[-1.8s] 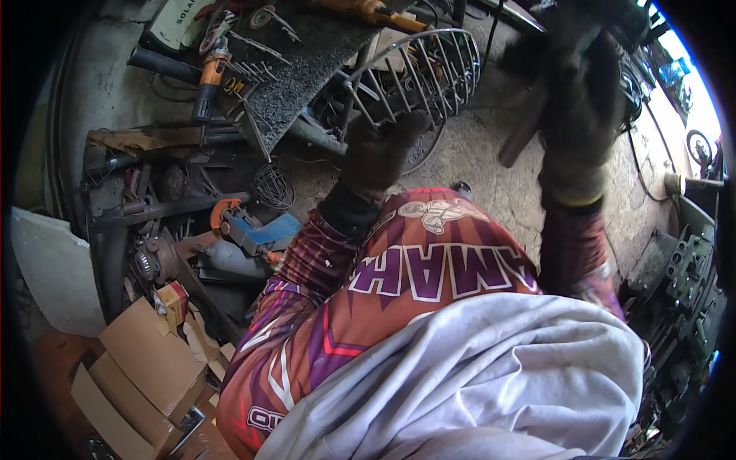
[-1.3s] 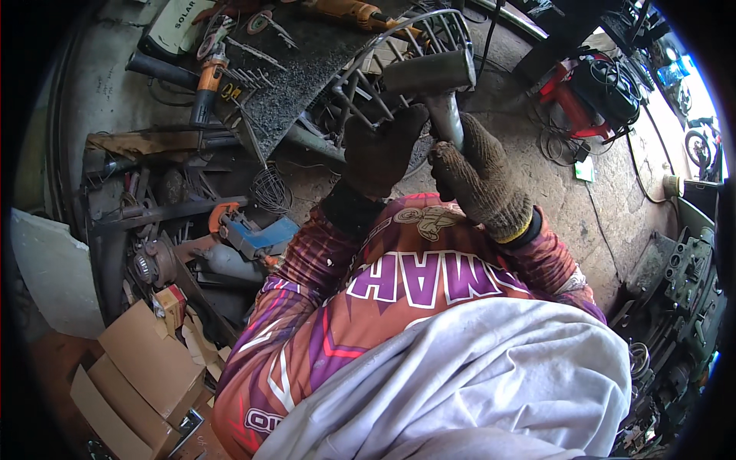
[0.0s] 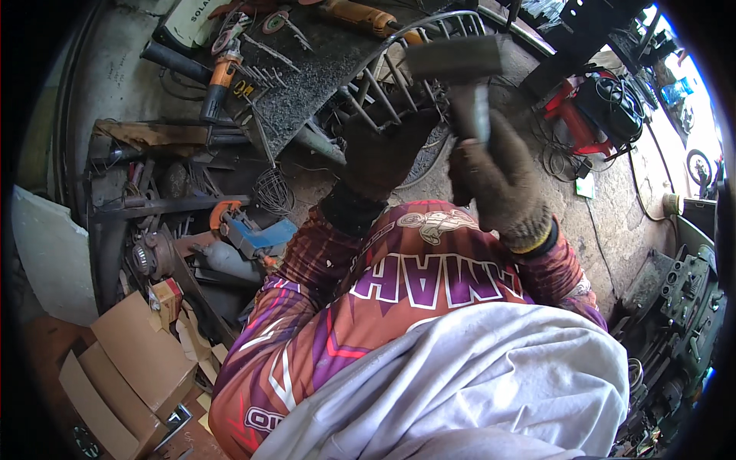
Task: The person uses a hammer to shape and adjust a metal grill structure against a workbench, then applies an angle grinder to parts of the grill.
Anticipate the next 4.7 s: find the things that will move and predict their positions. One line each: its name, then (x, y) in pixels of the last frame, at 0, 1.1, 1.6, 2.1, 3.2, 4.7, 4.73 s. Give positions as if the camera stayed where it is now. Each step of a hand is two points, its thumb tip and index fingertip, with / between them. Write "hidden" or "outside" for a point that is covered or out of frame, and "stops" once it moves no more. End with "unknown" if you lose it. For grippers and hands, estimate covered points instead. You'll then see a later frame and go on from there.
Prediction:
curved metal wire grill cage: (408, 69) (422, 66) (417, 70) (416, 77) (416, 75) (410, 84) (411, 86)
steel hammer with metal handle: (463, 80) (581, 80) (499, 84) (483, 77) (641, 168) (486, 97) (478, 99)
right hand: (464, 144)/(454, 117) (537, 133)/(522, 107) (483, 140)/(474, 133) (476, 142)/(468, 125) (534, 175)/(521, 132) (463, 156)/(476, 119) (459, 156)/(473, 118)

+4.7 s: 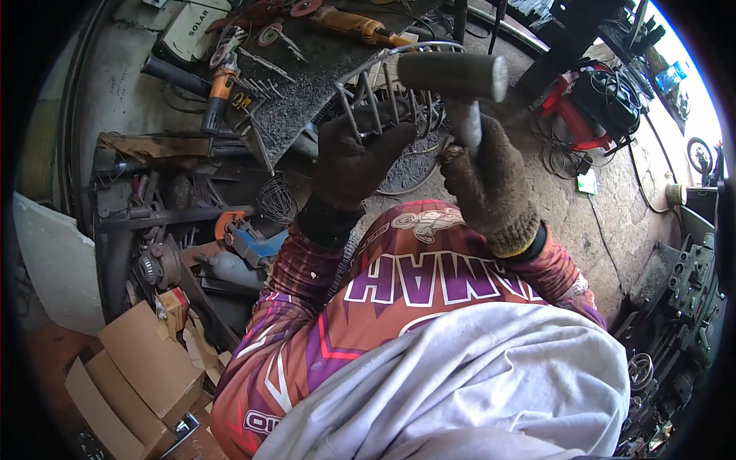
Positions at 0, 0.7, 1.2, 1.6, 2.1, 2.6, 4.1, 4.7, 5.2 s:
curved metal wire grill cage: (393, 90) (385, 77) (422, 140) (419, 148) (419, 159) (423, 153) (410, 121) (400, 112) (422, 131)
steel hammer with metal handle: (458, 97) (519, 81) (527, 73) (511, 91) (498, 101) (497, 98) (453, 113) (522, 102) (540, 96)
left hand: (408, 128)/(406, 111) (391, 120)/(390, 105) (396, 174)/(396, 145) (396, 137)/(397, 125) (398, 136)/(399, 129) (405, 129)/(406, 124) (413, 147)/(399, 146) (397, 139)/(389, 136) (401, 176)/(392, 157)
right hand: (443, 154)/(456, 116) (488, 133)/(494, 107) (515, 105)/(501, 90) (492, 119)/(484, 110) (481, 128)/(473, 125) (481, 123)/(473, 121) (454, 157)/(462, 125) (503, 136)/(497, 124) (520, 122)/(517, 111)

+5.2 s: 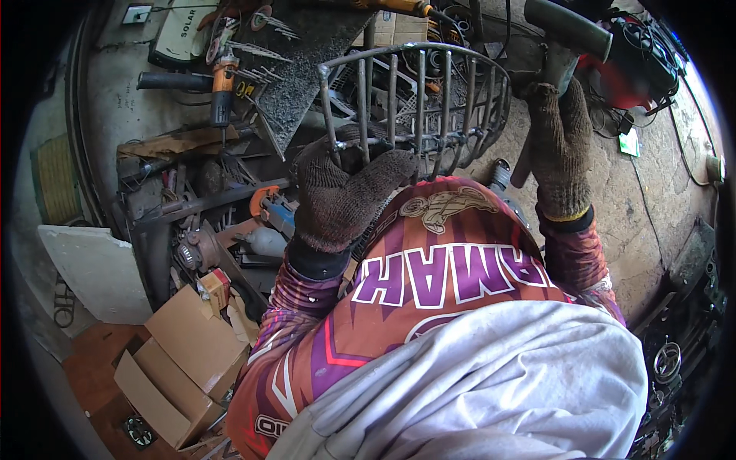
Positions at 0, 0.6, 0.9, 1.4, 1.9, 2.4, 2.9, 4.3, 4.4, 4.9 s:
curved metal wire grill cage: (416, 106) (453, 104) (439, 85) (418, 84) (392, 79) (402, 78) (412, 63) (446, 70) (450, 62) (452, 83)
steel hammer with metal handle: (562, 51) (559, 67) (536, 114) (584, 59) (490, 118) (525, 97) (568, 94) (600, 52) (588, 56) (567, 35)
left hand: (395, 162)/(384, 140) (428, 161)/(454, 147) (333, 81)/(355, 49) (385, 114)/(384, 83) (376, 107)/(364, 74) (377, 101)/(361, 73) (375, 84)/(368, 59) (405, 108)/(412, 87) (400, 90)/(433, 93) (395, 125)/(392, 108)
right hand: (539, 85)/(536, 70) (542, 79)/(528, 72) (550, 50)/(544, 32) (544, 73)/(543, 46) (476, 160)/(489, 125) (497, 132)/(500, 109) (544, 122)/(533, 115) (562, 85)/(567, 37) (553, 82)/(555, 35) (542, 54)/(530, 41)

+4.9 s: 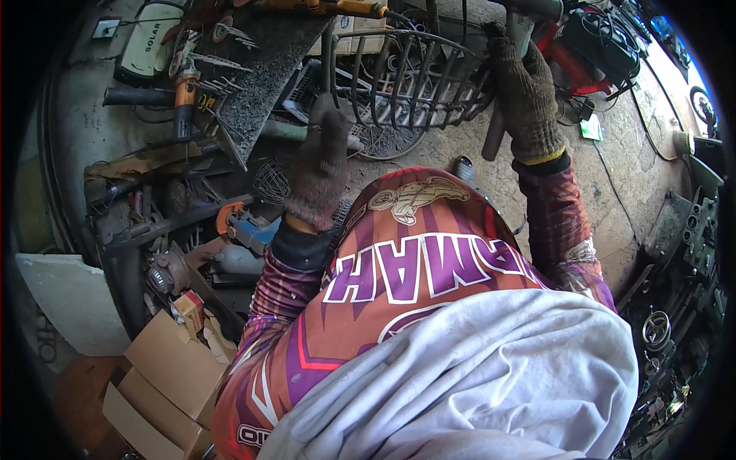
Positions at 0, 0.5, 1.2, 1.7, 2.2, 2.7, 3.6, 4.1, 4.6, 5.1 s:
curved metal wire grill cage: (408, 78) (401, 106) (399, 111) (398, 110) (387, 108) (365, 102) (309, 110) (253, 105) (231, 87) (223, 86)
steel hammer with metal handle: (521, 23) (494, 31) (486, 29) (471, 31) (466, 23) (493, 37) (495, 98) (442, 80) (319, 38) (279, 42)
left hand: (354, 123)/(351, 109) (358, 106)/(363, 90) (356, 94)/(371, 82) (351, 86)/(367, 86) (340, 86)/(359, 86) (260, 99)/(289, 80) (246, 82)/(265, 86) (195, 99)/(206, 65) (190, 84)/(199, 54) (190, 76)/(195, 59)
right hand: (497, 42)/(484, 32) (481, 52)/(468, 60) (475, 48)/(463, 59) (463, 49)/(453, 59) (460, 45)/(445, 45) (487, 62)/(468, 51) (483, 114)/(484, 122) (448, 106)/(453, 108) (332, 61)/(335, 41) (296, 51)/(292, 35)

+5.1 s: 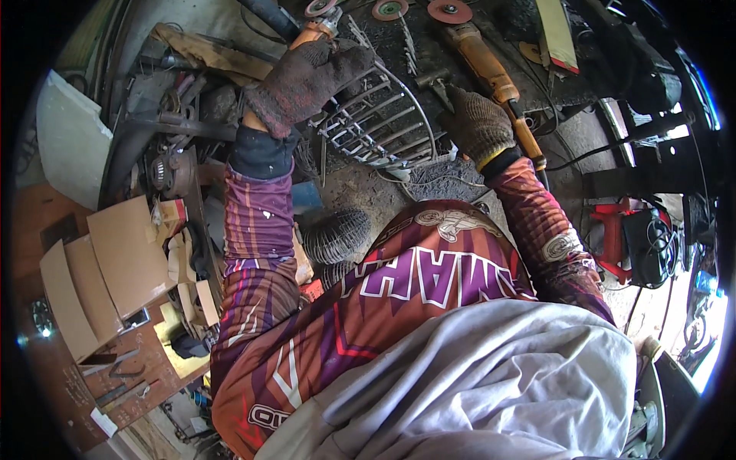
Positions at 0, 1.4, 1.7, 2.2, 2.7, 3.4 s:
curved metal wire grill cage: (374, 115) (355, 112) (354, 113) (357, 111) (362, 107) (375, 96)
left hand: (349, 71)/(366, 52) (339, 26)/(342, 25) (340, 27)/(344, 27) (340, 24)/(344, 27) (346, 18)/(345, 24) outside/(340, 11)

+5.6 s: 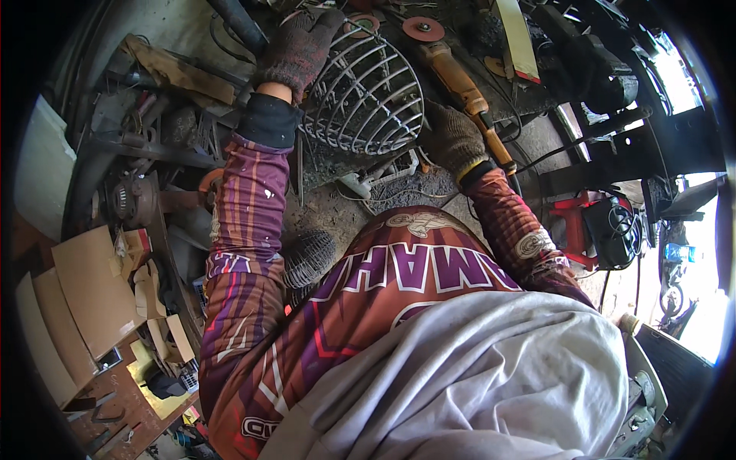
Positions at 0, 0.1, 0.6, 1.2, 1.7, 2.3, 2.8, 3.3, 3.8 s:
curved metal wire grill cage: (362, 90) (365, 89) (364, 90) (369, 96) (364, 94) (369, 92) (381, 82) (382, 91) (367, 121)
left hand: (340, 16)/(334, 14) (339, 14)/(333, 13) (345, 23)/(330, 18) (363, 23)/(345, 15) (366, 9)/(344, 28) (375, 13)/(373, 21) (359, 18)/(351, 12) (335, 56)/(336, 44) (353, 71)/(349, 56)
right hand: (417, 127)/(423, 104) (417, 128)/(422, 104) (420, 129)/(425, 107) (418, 128)/(425, 104) (416, 125)/(424, 107) (420, 125)/(426, 112) (420, 128)/(420, 107) (458, 109)/(418, 100) (395, 179)/(376, 164)

